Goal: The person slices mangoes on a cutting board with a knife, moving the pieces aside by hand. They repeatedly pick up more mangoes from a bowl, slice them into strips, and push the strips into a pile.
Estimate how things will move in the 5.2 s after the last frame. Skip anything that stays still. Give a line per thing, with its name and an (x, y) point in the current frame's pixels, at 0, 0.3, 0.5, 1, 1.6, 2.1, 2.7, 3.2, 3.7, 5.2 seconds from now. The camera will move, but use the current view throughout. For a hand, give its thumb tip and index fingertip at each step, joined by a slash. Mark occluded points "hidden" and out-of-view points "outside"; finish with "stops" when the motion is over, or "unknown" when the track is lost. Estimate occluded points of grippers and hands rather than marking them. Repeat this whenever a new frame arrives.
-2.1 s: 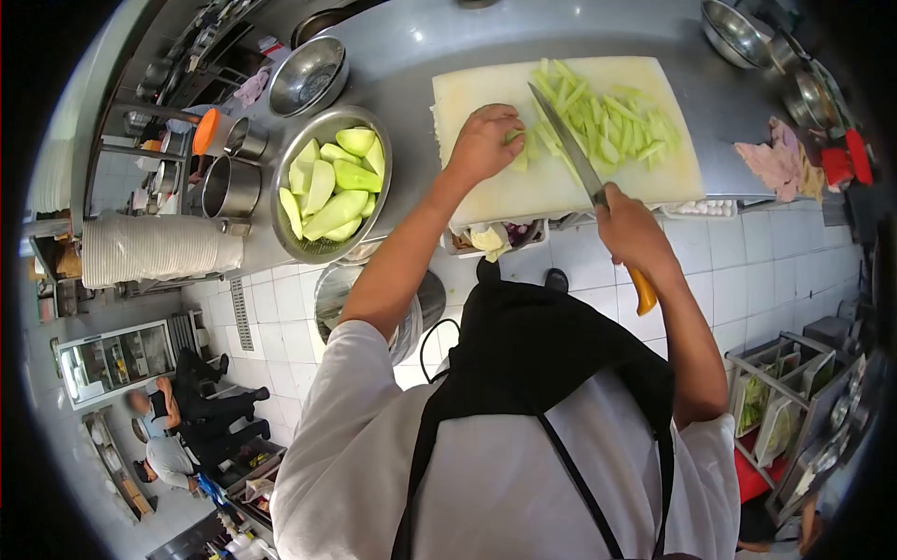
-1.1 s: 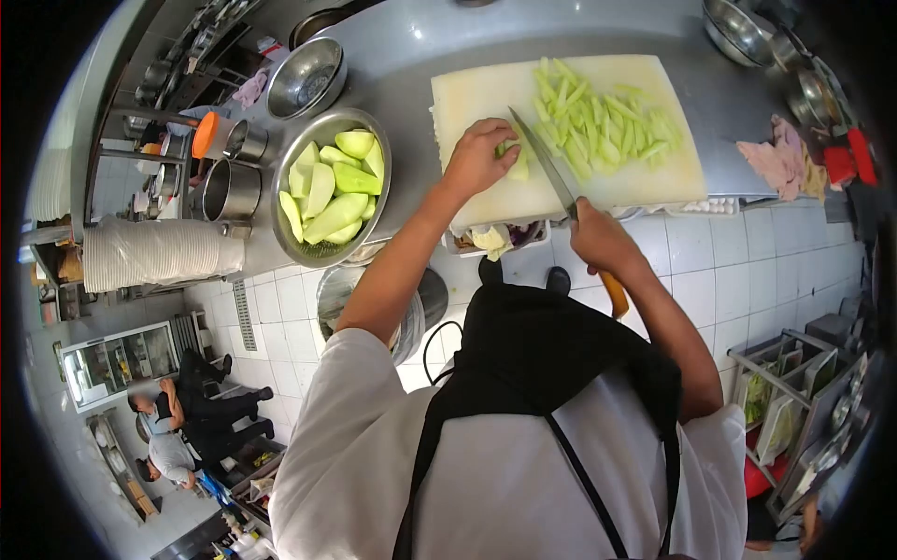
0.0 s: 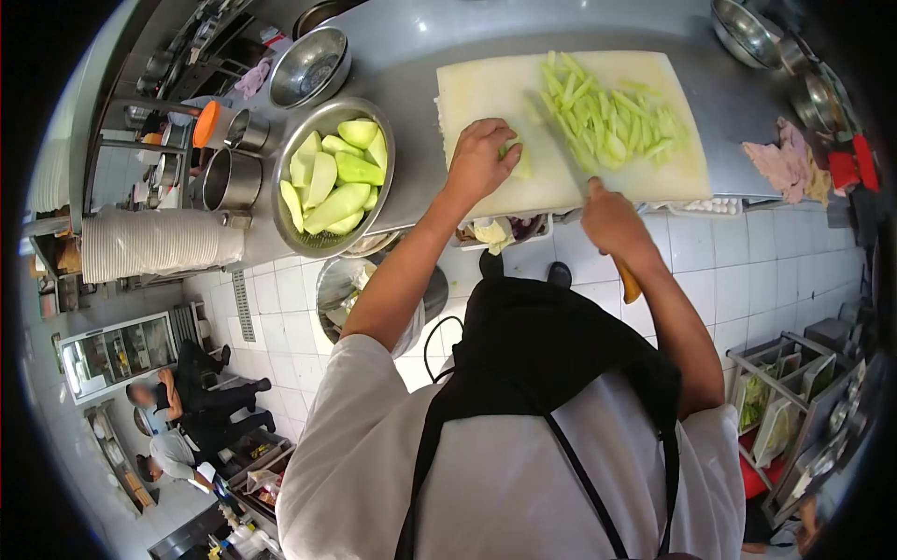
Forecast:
long knife with orange handle: (589, 195) (598, 208) (597, 219) (608, 195) (606, 221) (597, 243) (605, 243) (608, 235) (612, 243) (604, 243)
small peeled mango chunk: (516, 155) (519, 153) (522, 153) (525, 147) (524, 160) (516, 159) (525, 155) (531, 156) stops
left hand: (515, 150)/(511, 139) (514, 155)/(508, 140) (524, 150)/(521, 137) (532, 139)/(531, 128) (531, 179)/(528, 142) (507, 180)/(504, 148) (531, 182)/(521, 156) (531, 178)/(524, 137) (544, 171)/(528, 146) (541, 157)/(540, 152)
right hand: (592, 207)/(593, 199) (606, 221)/(611, 216) (605, 235)/(607, 224) (615, 205)/(616, 211) (612, 232)/(619, 232) (603, 259)/(607, 253) (609, 259)/(614, 254) (614, 247)/(616, 248) (618, 257)/(619, 257) (611, 264)/(616, 258)

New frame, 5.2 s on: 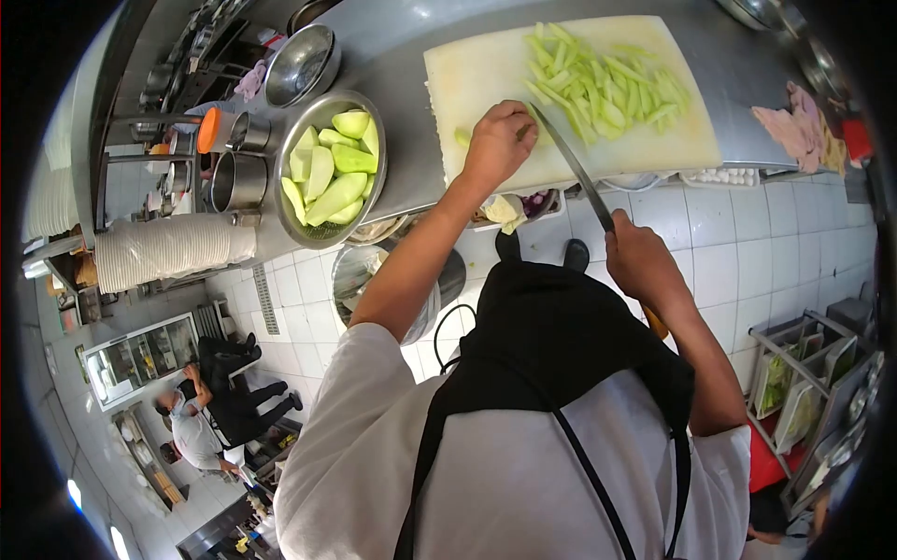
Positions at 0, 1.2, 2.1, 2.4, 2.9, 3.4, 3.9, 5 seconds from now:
long knife with orange handle: (604, 217) (586, 195) (657, 198) (679, 200) (613, 216) (617, 201) (600, 188) (608, 154)
left hand: (533, 131)/(532, 126) (532, 126)/(532, 119) (558, 126)/(565, 107) (599, 123)/(609, 114) (481, 84)/(486, 77) (487, 101)/(492, 92) (509, 106)/(510, 99) (515, 96)/(514, 94)
right hand: (613, 239)/(618, 232) (599, 228)/(600, 210) (662, 228)/(667, 225) (681, 229)/(683, 237) (623, 240)/(629, 237) (623, 217)/(628, 212) (608, 204)/(613, 197) (614, 170)/(614, 161)

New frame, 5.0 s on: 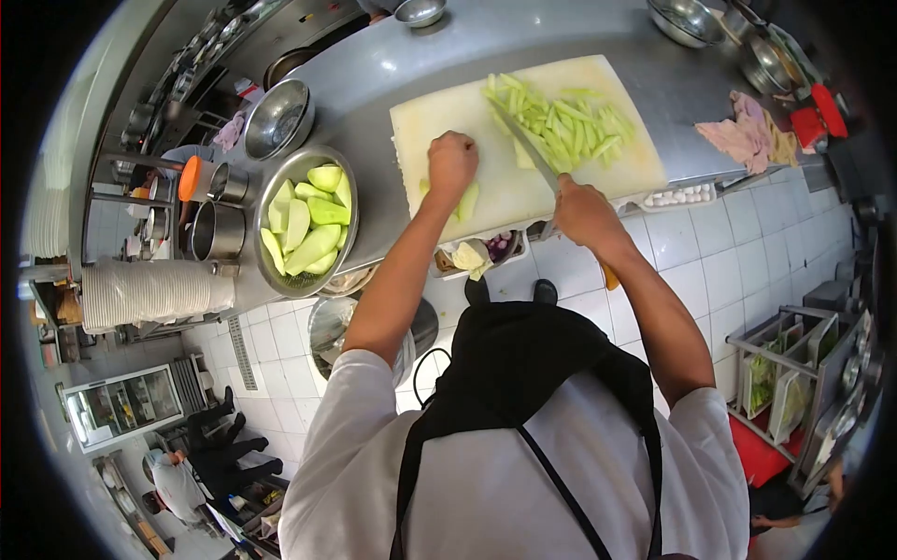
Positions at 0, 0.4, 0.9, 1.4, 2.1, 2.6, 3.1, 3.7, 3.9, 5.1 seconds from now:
long knife with orange handle: (558, 190) (566, 198) (574, 232) (613, 241) (552, 220) (549, 213) (547, 201) (565, 219) (563, 231) (556, 196)
left hand: (473, 147)/(472, 145) (461, 170)/(456, 152) (486, 201)/(486, 178) (516, 159)/(508, 145) (462, 143)/(457, 141) (467, 143)/(464, 142) (454, 179)/(453, 159) (489, 187)/(483, 165) (487, 180)/(482, 166) (473, 168)/(469, 162)
right hand: (565, 204)/(564, 196) (572, 205)/(576, 212) (583, 245)/(588, 244) (620, 263)/(624, 271) (559, 234)/(563, 227) (554, 220)/(560, 218) (552, 211)/(562, 218) (572, 230)/(577, 225) (572, 242)/(579, 237) (562, 207)/(568, 203)

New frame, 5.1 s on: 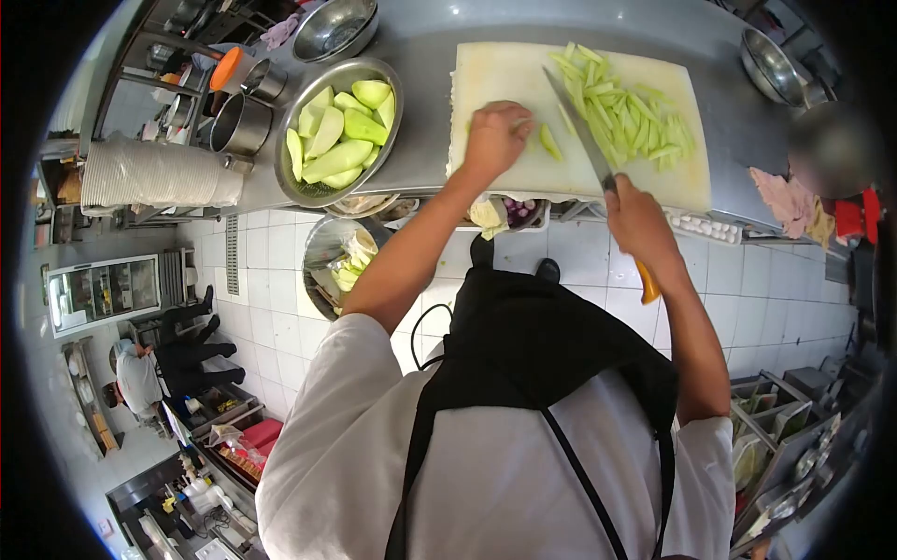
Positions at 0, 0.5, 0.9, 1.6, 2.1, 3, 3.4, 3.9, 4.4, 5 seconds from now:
long knife with orange handle: (607, 181) (608, 216) (587, 232) (600, 214) (601, 229) (595, 228) (587, 197) (580, 221) (555, 207) (606, 178)
left hand: (531, 125)/(528, 118) (531, 147)/(529, 135) (464, 122)/(460, 107) (499, 162)/(495, 148) (534, 150)/(524, 139) (541, 147)/(542, 141) (542, 147)/(544, 141) (472, 155)/(466, 141) (440, 152)/(427, 158) (446, 137)/(436, 126)
right hand: (610, 193)/(616, 191) (610, 232)/(615, 228) (594, 248)/(599, 243) (604, 230)/(610, 229) (604, 245)/(610, 244) (601, 246)/(606, 246) (595, 206)/(600, 204) (589, 243)/(595, 243) (564, 226)/(571, 225) (611, 194)/(616, 198)

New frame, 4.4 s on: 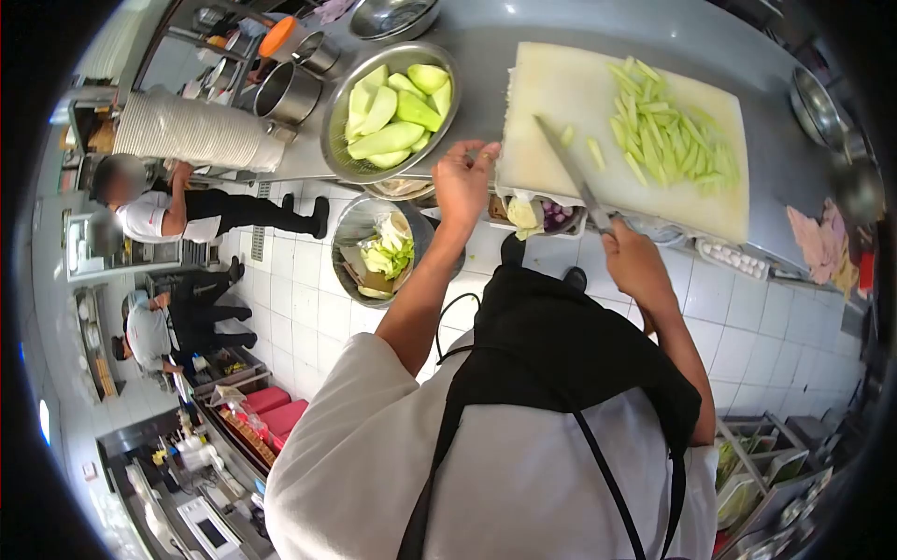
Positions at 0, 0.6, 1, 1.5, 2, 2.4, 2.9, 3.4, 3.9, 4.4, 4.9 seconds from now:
long knife with orange handle: (600, 217) (654, 197) (660, 218) (704, 214) (690, 205) (623, 232) (620, 226) (622, 227) (645, 241) (645, 243) (641, 249)
large peeled mango wedge: (378, 111) (378, 111) (378, 111) (378, 111) (378, 111) (378, 111) (380, 108) (394, 76) (569, 124) (580, 134) (578, 132)
pile of mango strips: (666, 132) (666, 132) (671, 133) (681, 137) (689, 136) (667, 132) stops
left hand: (495, 146)/(480, 149) (505, 132)/(496, 120) (620, 134)/(618, 117) (655, 114)/(651, 97) (710, 138)/(711, 126) (512, 80)/(502, 64) (390, 119)/(375, 112) (376, 85)/(383, 86) (558, 112)/(554, 114) (574, 143)/(582, 131) (565, 134)/(571, 126)
right hand: (606, 237)/(613, 238) (657, 213)/(661, 217) (658, 244)/(677, 226) (697, 245)/(717, 234) (686, 231)/(705, 219) (632, 253)/(636, 247) (627, 251)/(632, 242) (625, 247)/(630, 237) (649, 265)/(653, 250) (650, 266)/(653, 251) (649, 273)/(652, 259)

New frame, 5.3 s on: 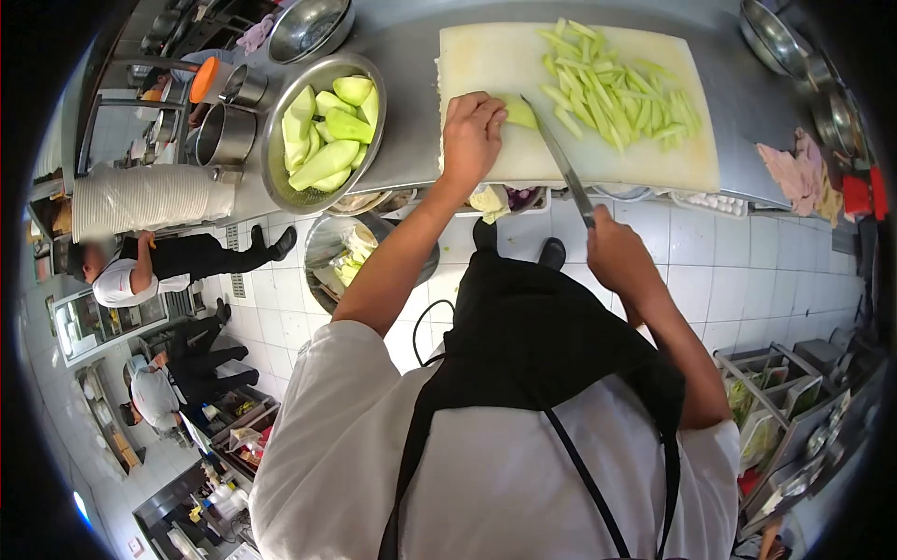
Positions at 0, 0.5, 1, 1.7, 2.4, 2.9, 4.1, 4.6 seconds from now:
long knife with orange handle: (584, 209) (593, 209) (576, 189) (569, 190) (571, 190) (581, 192) (554, 173) (556, 188)
large peeled mango wedge: (512, 112) (510, 113) (509, 112) (505, 110) (498, 112) (495, 110) (489, 114) (488, 116)
left hand: (501, 114)/(501, 107) (502, 115)/(502, 106) (501, 114)/(501, 106) (496, 113)/(498, 107) (490, 116)/(494, 109) (483, 117)/(483, 109) (479, 117)/(479, 109) (476, 118)/(478, 111)
right hand: (596, 236)/(600, 226) (602, 235)/(607, 227) (583, 212)/(588, 204) (576, 211)/(584, 201) (574, 213)/(582, 206) (589, 213)/(600, 209) (561, 189)/(571, 181) (564, 205)/(575, 196)

